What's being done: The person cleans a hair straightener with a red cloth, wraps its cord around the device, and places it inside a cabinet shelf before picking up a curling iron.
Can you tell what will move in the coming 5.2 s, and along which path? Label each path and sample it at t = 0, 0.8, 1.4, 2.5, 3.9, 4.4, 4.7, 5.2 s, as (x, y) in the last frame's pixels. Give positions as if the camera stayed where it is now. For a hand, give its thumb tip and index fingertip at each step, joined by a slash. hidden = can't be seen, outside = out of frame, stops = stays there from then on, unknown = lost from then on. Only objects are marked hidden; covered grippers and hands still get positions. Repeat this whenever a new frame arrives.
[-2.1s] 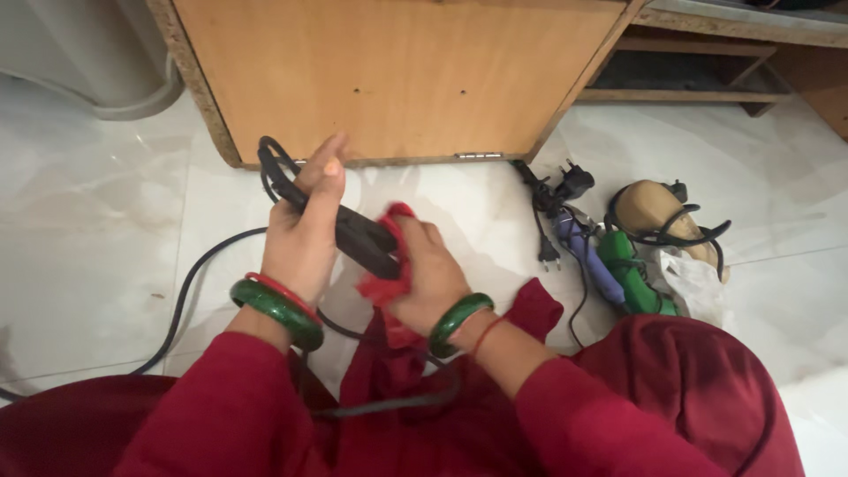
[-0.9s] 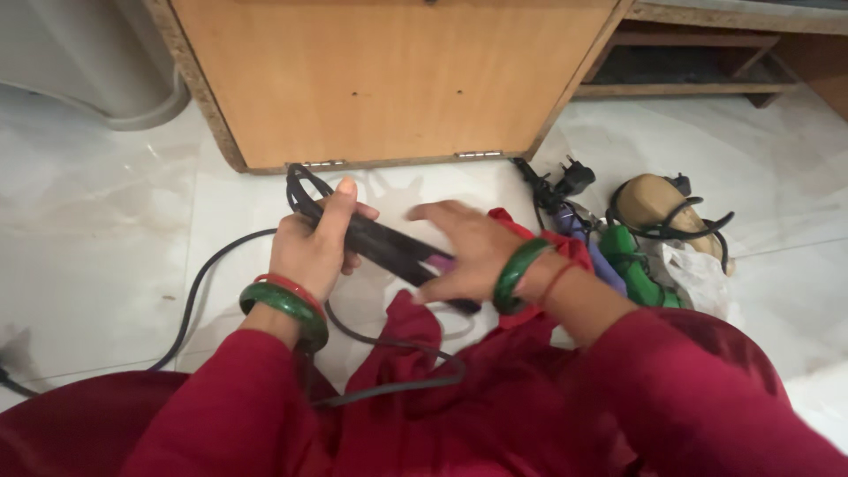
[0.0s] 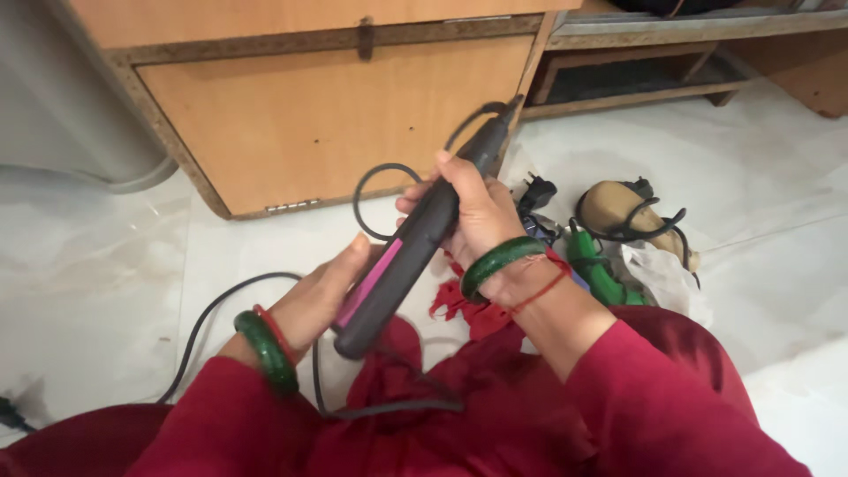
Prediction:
black and pink hair straightener with cord: (427, 228) (397, 249) (425, 161) (470, 187) (522, 212) (435, 300) (436, 319) (471, 234)
left hand: (361, 239)/(394, 255) (357, 289)/(368, 242) (368, 226)/(275, 168) (343, 250)/(336, 262) (426, 277)/(431, 275) (380, 227)/(365, 207) (423, 227)/(421, 221) (432, 273)/(434, 274)
right hand: (447, 154)/(429, 182) (416, 291)/(420, 245) (463, 192)/(422, 230) (486, 204)/(477, 213) (542, 190)/(512, 225) (455, 293)/(436, 310) (475, 302)/(438, 335) (501, 228)/(461, 256)

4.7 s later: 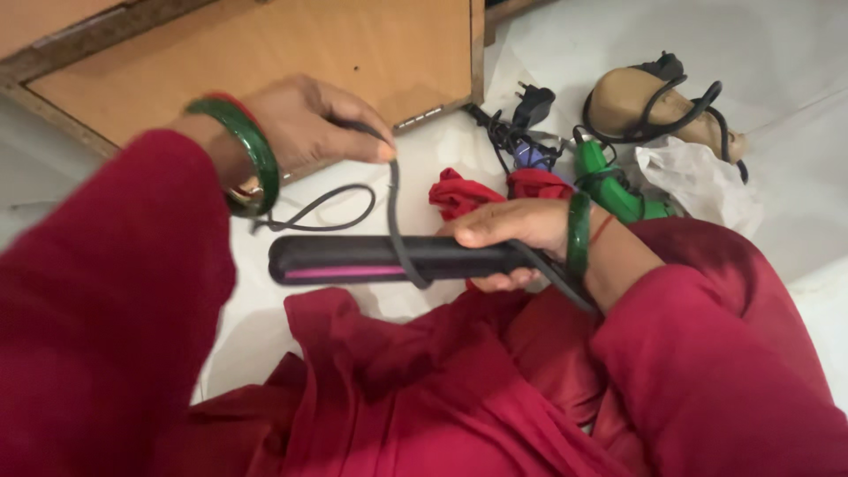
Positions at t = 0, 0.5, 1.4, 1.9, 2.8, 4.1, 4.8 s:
black and pink hair straightener with cord: (424, 257) (451, 149) (434, 232) (429, 282) (426, 224) (443, 188) (425, 215)
left hand: (385, 155)/(389, 148) (428, 204)/(433, 204) (402, 276)/(387, 267) (378, 194)/(376, 205) (372, 211)/(386, 240) (399, 210)/(395, 192) (248, 141)/(283, 129)
right hand: (460, 231)/(434, 272) (484, 133)/(447, 178) (451, 250)/(426, 208) (481, 280)/(417, 267) (454, 221)/(401, 183) (474, 193)/(436, 194) (458, 220)/(405, 211)

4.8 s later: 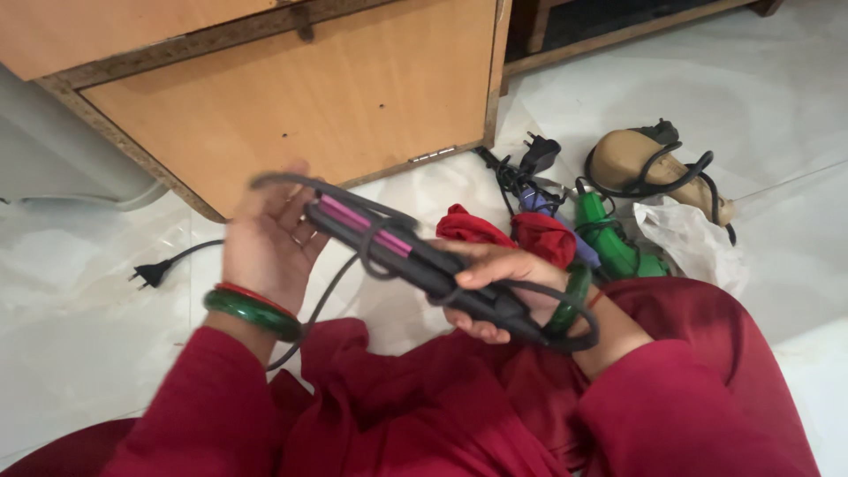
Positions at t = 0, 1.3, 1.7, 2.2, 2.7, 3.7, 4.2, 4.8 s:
black and pink hair straightener with cord: (431, 269) (453, 259) (441, 305) (424, 274) (452, 233) (447, 360) (444, 251) (492, 206)
left hand: (265, 186)/(299, 175) (347, 331)/(342, 315) (348, 273)/(355, 266) (410, 284)/(398, 285) (374, 332)/(378, 312) (392, 304)/(366, 270) (384, 284)/(371, 232) (371, 272)/(357, 245)
right hand: (463, 277)/(410, 262) (452, 277)/(433, 235) (474, 319)/(421, 288) (462, 321)/(404, 271) (459, 251)/(447, 232) (487, 375)/(409, 340) (483, 290)/(426, 240) (495, 210)/(480, 229)

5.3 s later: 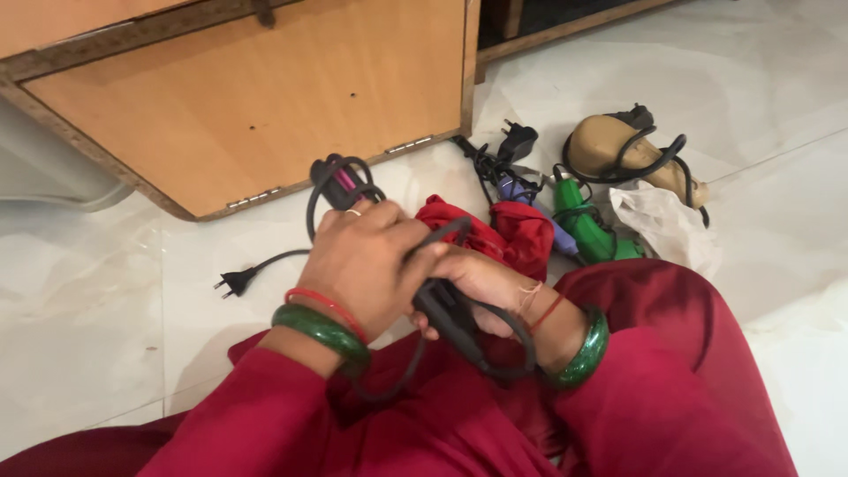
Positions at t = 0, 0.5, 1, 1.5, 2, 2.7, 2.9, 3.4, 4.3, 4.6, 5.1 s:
black and pink hair straightener with cord: (421, 285) (391, 337) (422, 214) (450, 216) (452, 219) (404, 241) (446, 210) (441, 221) (411, 219) (434, 221) (407, 275)
left hand: (440, 252)/(421, 247) (377, 278)/(389, 279) (362, 248)/(359, 294) (356, 262)/(366, 278) (378, 250)/(364, 250) (366, 255)/(368, 275) (399, 291)/(407, 282) (386, 281)/(375, 269) (387, 238)/(386, 261) (382, 286)/(394, 259) (359, 273)/(362, 268)
right hand: (414, 264)/(403, 288) (390, 361)/(370, 358) (457, 243)/(401, 250) (460, 214)/(445, 237) (438, 231)/(460, 209) (425, 274)/(410, 247) (448, 225)/(448, 215) (437, 226)/(447, 216) (436, 246)/(413, 229) (433, 225)/(441, 218) (418, 296)/(404, 252)

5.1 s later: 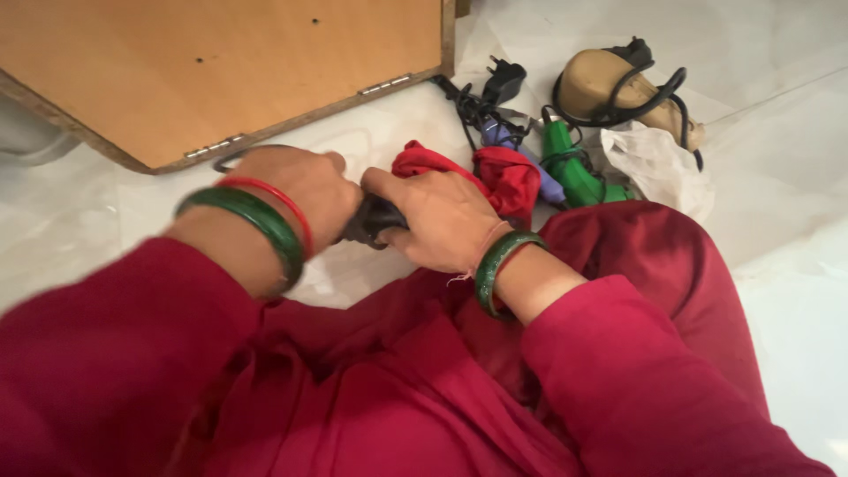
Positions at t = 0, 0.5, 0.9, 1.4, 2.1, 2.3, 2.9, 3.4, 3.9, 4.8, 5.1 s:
black and pink hair straightener with cord: (374, 215) (376, 214) (360, 221) (364, 251) (366, 227) (373, 167) (394, 168) (372, 211) (385, 227) (375, 179) (369, 214)
left hand: (321, 214)/(325, 209) (300, 168)/(327, 165) (256, 195)/(260, 187) (304, 114)/(288, 109) (267, 131)/(293, 162) (276, 109)/(306, 136) (190, 164)/(180, 127) (191, 99)/(288, 138) (293, 194)/(238, 154) (178, 233)/(139, 167) (234, 205)/(251, 165)
right hand: (387, 238)/(370, 190) (376, 241)/(370, 198) (366, 248)/(364, 207) (376, 279)/(366, 244) (396, 250)/(365, 215) (407, 198)/(373, 172) (401, 180)/(384, 130) (379, 232)/(361, 198) (403, 245)/(381, 213) (386, 211)/(372, 168) (379, 234)/(366, 201)

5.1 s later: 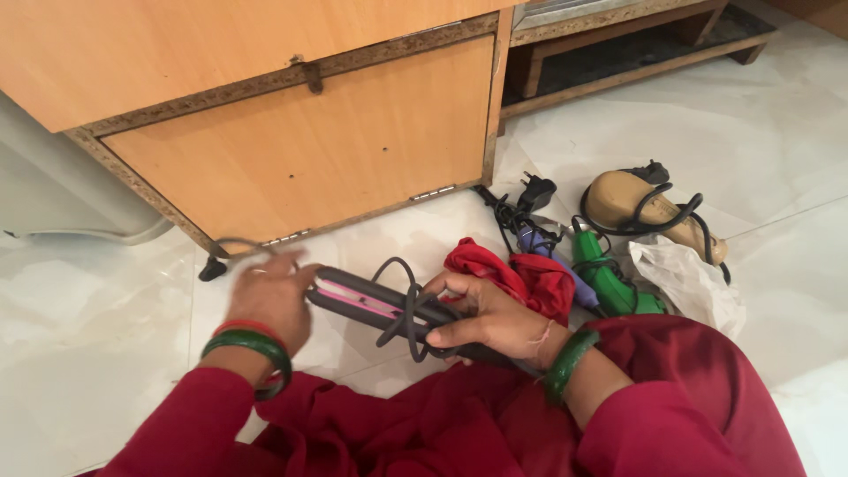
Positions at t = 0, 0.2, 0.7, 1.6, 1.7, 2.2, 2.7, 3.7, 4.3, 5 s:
black and pink hair straightener with cord: (421, 318) (426, 309) (441, 277) (434, 305) (430, 318) (423, 342) (399, 286) (418, 217) (425, 296) (490, 220)
left hand: (299, 303)/(317, 267) (360, 325)/(365, 292) (354, 289)/(351, 309) (293, 245)/(290, 248) (307, 234)/(302, 241) (391, 325)/(388, 271) (378, 378)/(358, 366) (308, 253)/(311, 277) (214, 263)/(238, 272) (201, 299)/(219, 301)
right hand: (431, 338)/(419, 305) (440, 328)/(425, 299) (443, 291)/(437, 276) (450, 329)/(442, 248) (450, 339)/(434, 252) (433, 366)/(415, 262) (412, 310)/(380, 215) (407, 220)/(382, 194) (452, 340)/(394, 240) (481, 253)/(461, 215)

